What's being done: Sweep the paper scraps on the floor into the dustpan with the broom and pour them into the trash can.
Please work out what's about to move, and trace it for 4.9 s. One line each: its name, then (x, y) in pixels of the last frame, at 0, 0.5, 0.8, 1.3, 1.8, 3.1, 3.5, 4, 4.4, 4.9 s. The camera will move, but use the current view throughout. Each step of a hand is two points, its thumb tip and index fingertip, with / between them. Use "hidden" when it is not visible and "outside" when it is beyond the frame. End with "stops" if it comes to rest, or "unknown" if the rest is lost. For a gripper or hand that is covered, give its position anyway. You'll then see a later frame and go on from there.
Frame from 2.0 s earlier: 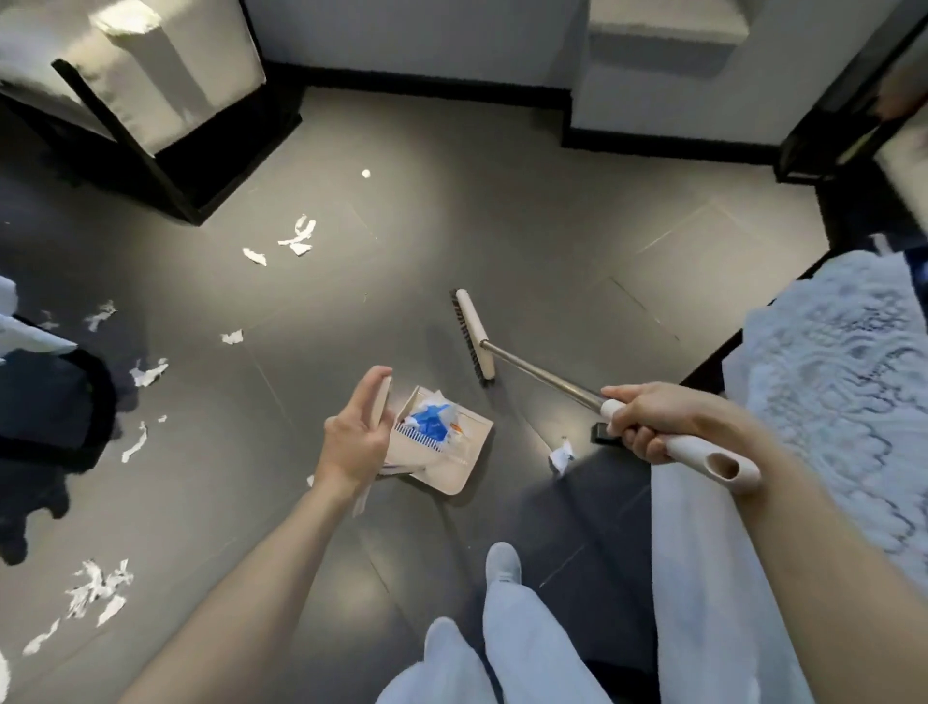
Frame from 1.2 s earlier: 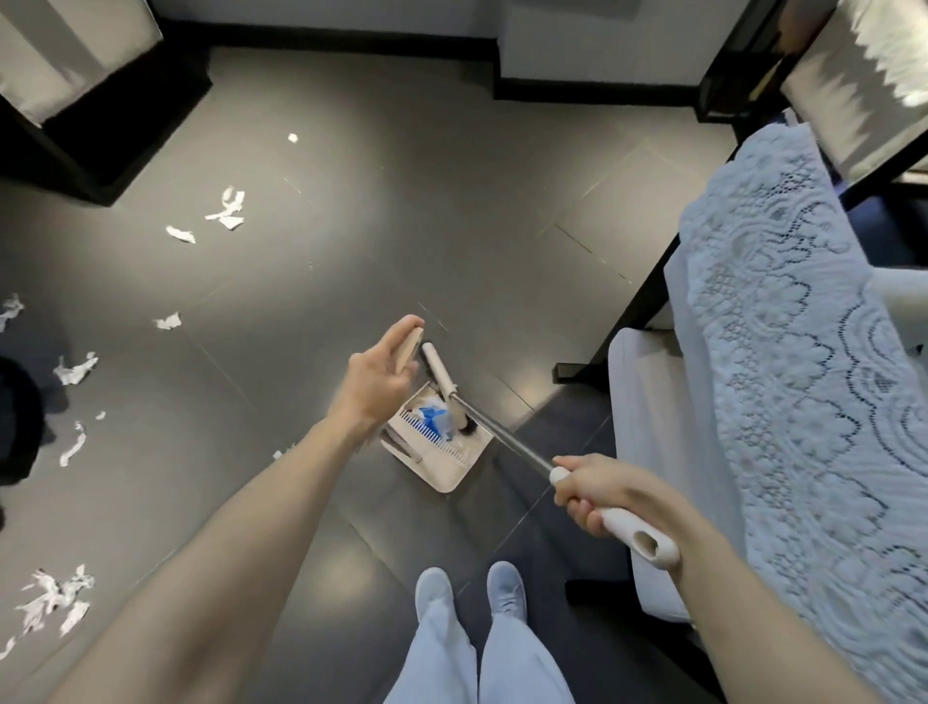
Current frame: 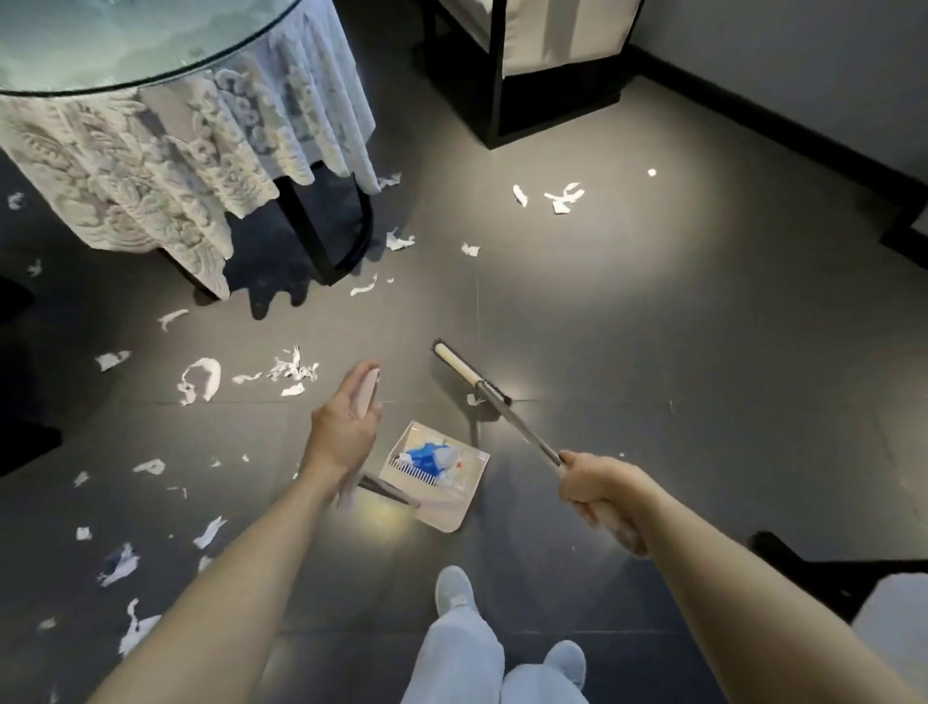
broom with metal handle: (525, 431) (565, 498) (684, 536) (699, 587) outside (568, 542) (710, 262) (736, 82) (751, 29) (721, 37)
beige long-handled dustpan: (432, 476) (438, 473) (494, 519) (514, 595) (299, 701) (434, 487) (581, 257) (648, 87) (675, 47) (674, 21)
blue and white paper wad: (429, 459) (430, 450) (497, 495) (521, 569) (311, 671) (441, 466) (583, 241) (647, 76) (672, 38) (669, 15)
left hand: (376, 401)/(381, 364) (400, 410)/(408, 370) (453, 452)/(467, 412) (442, 517)/(467, 488) (253, 614)/(268, 591) (391, 417)/(400, 388) (536, 205)/(545, 167) (620, 56)/(631, 16) (645, 29)/(650, 3) (637, 28)/outside
right hand: (573, 489)/(556, 472) (654, 586)/(605, 523) (784, 654)/(731, 566) (733, 676)/(715, 633) outside (612, 669)/(592, 584) (764, 314)/(734, 284) (764, 110)/(743, 108) (773, 46)/(767, 48) (744, 49)/(733, 60)

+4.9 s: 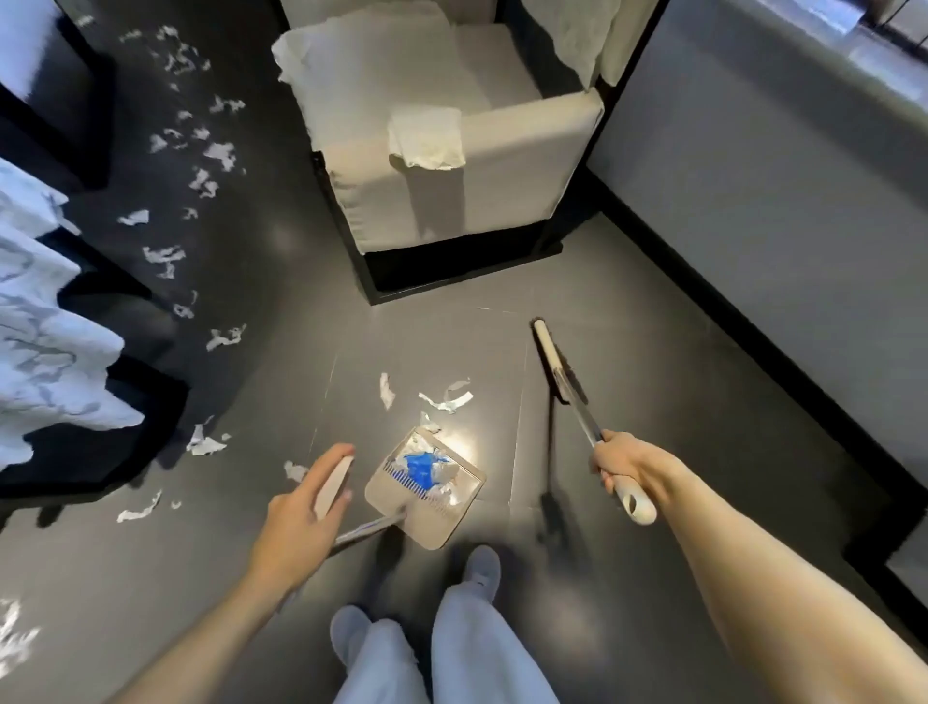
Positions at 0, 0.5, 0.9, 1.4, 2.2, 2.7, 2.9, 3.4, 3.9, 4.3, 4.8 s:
broom with metal handle: (580, 412) (349, 475) (144, 573) (45, 524) outside outside outside outside outside outside outside
beige long-handled dustpan: (423, 489) (259, 567) (52, 683) outside outside outside outside outside outside outside outside
blue and white paper wad: (423, 467) (257, 544) (42, 662) outside outside outside outside outside outside outside outside
twisted white paper scraps: (447, 399) (387, 442) (218, 522) outside hidden hidden hidden hidden hidden hidden hidden
left hand: (349, 493)/(357, 450) (175, 577)/(168, 533) outside outside outside outside outside outside outside outside outside
right hand: (602, 465)/(589, 460) (369, 525)/(363, 523) (173, 628)/(166, 627) (89, 554)/(102, 538) outside outside outside outside outside outside outside

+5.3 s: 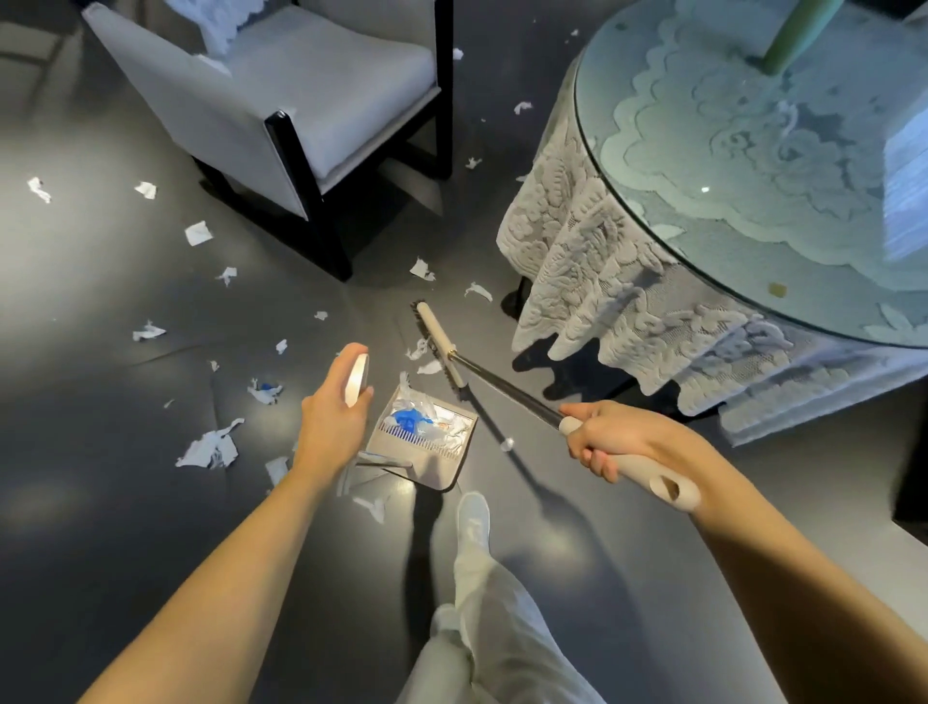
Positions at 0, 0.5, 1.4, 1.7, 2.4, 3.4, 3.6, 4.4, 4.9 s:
broom with metal handle: (525, 399) (493, 309) (444, 531) (421, 640) outside (106, 658) (135, 592) outside outside
beige long-handled dustpan: (420, 438) (414, 337) (302, 481) (252, 596) outside outside outside outside outside
blue and white paper wad: (410, 420) (404, 321) (298, 460) (247, 571) outside outside outside outside outside
large white paper scrap: (212, 447) (212, 447) (212, 447) (212, 447) (212, 447) (212, 447) (212, 447) outside outside
left hand: (365, 387)/(373, 351) (354, 291)/(362, 253) (250, 427)/(255, 388) (180, 528)/(172, 500) outside outside outside outside outside
right hand: (576, 451)/(553, 405) (522, 354)/(515, 343) (501, 659)/(470, 572) outside/(465, 672) outside outside/(147, 689) (152, 673)/(177, 611) outside outside

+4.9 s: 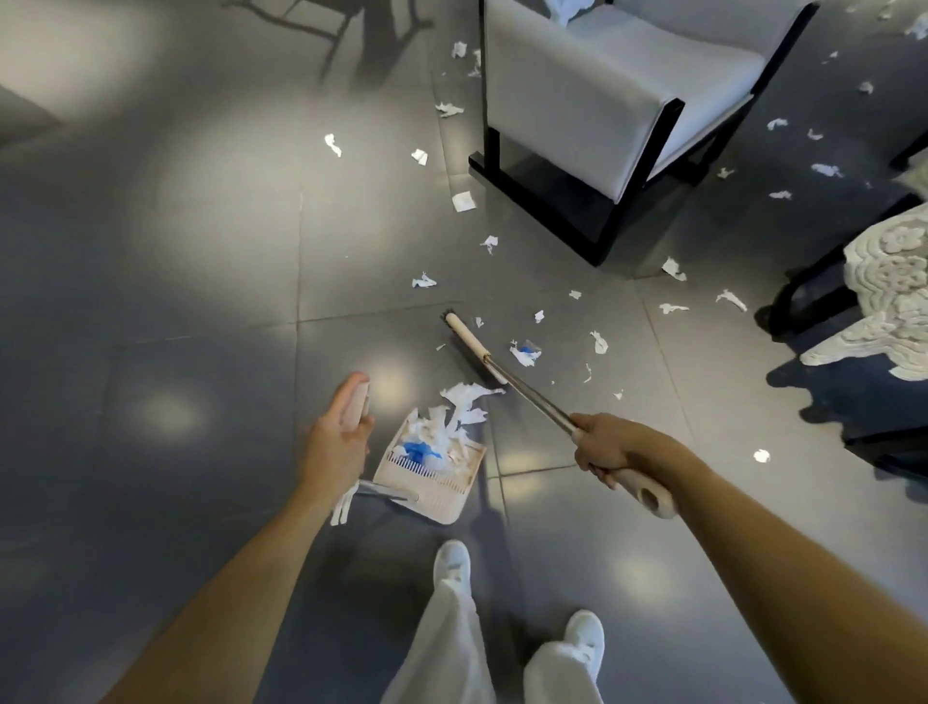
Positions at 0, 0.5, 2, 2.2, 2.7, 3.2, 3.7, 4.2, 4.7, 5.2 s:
broom with metal handle: (539, 401) (494, 418) (910, 188) outside outside outside outside outside outside outside
beige long-handled dustpan: (429, 470) (413, 395) (844, 121) outside outside outside outside outside outside outside
blue and white paper wad: (419, 451) (408, 376) (851, 104) outside outside outside outside outside outside outside
left hand: (363, 413)/(370, 377) (395, 328)/(403, 289) (856, 54)/(915, 6) outside outside outside outside outside outside outside
right hand: (585, 457)/(567, 439) (537, 468)/(519, 452) (919, 235)/(921, 214) outside outside outside outside outside outside outside

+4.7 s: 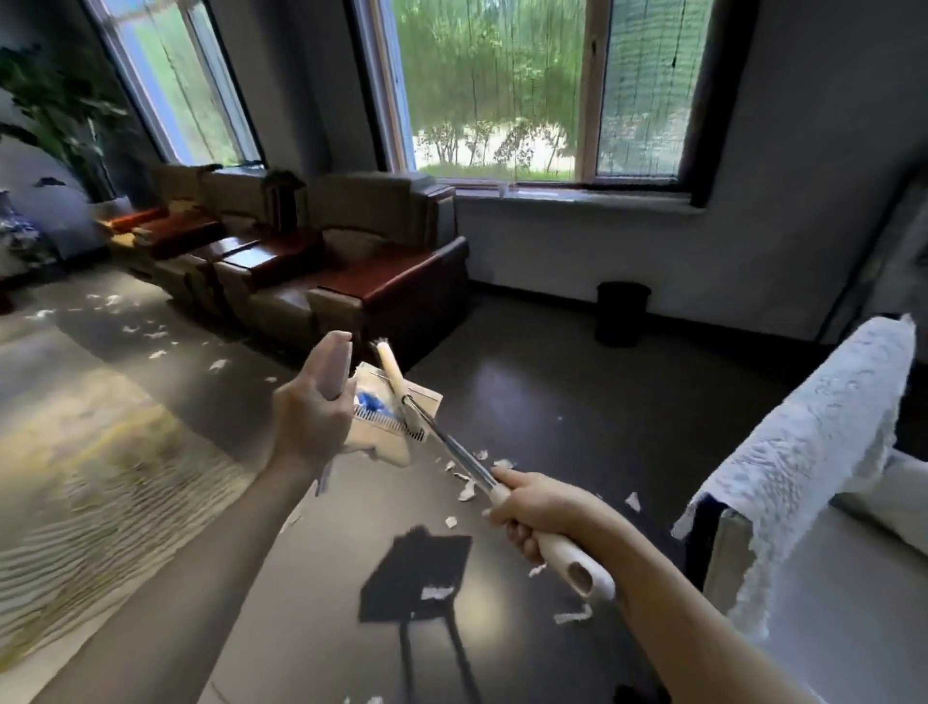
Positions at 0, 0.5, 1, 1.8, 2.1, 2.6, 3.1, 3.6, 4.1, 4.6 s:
broom with metal handle: (464, 457) (481, 282) (490, 233) (559, 208) (574, 215) (583, 215) (585, 213) (595, 216) stops
beige long-handled dustpan: (386, 415) (441, 260) (470, 212) (546, 170) (571, 177) (580, 185) (580, 181) (581, 188) (590, 199) (587, 190)
blue and white paper wad: (371, 402) (437, 252) (472, 208) hidden hidden hidden (585, 184) (587, 194) (595, 207) (592, 201)
left hand: (353, 382)/(343, 331) (426, 237)/(427, 211) (465, 196)/(470, 179) (551, 180)/(565, 170) (571, 194)/(586, 186) (575, 201)/(582, 214) (576, 183)/(581, 193) (573, 202)/(582, 212) (575, 228)/(589, 228) (574, 215)/(591, 212)
right hand: (490, 513)/(476, 482) (485, 303)/(493, 292) (483, 249)/(498, 244) (549, 219)/(565, 219) (563, 221)/(576, 222) (574, 225)/(585, 223) (579, 224)/(586, 219) (585, 224)/(598, 225) (585, 215)/(601, 217) (586, 223)/(601, 223)

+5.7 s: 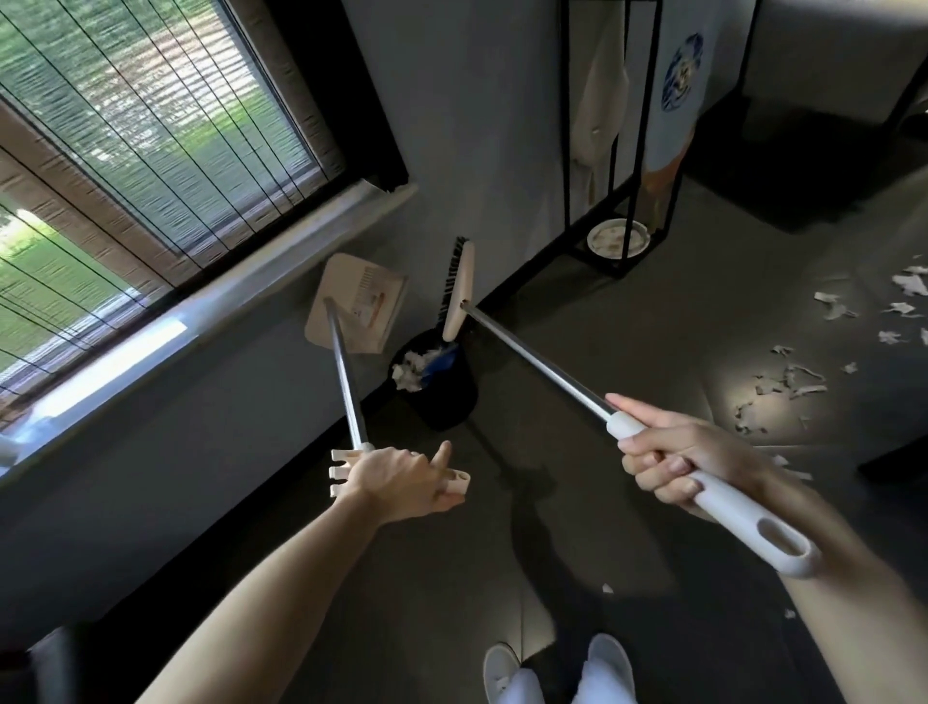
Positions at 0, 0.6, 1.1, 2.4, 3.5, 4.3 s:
broom with metal handle: (563, 379) (583, 405) (620, 515) hidden hidden hidden
beige long-handled dustpan: (355, 305) (398, 335) (417, 531) hidden hidden hidden
left hand: (465, 491)/(452, 427) (481, 510)/(467, 446) (365, 367)/(315, 253) unknown
right hand: (616, 441)/(593, 392) (635, 466)/(614, 421) (667, 620)/(662, 532) unknown

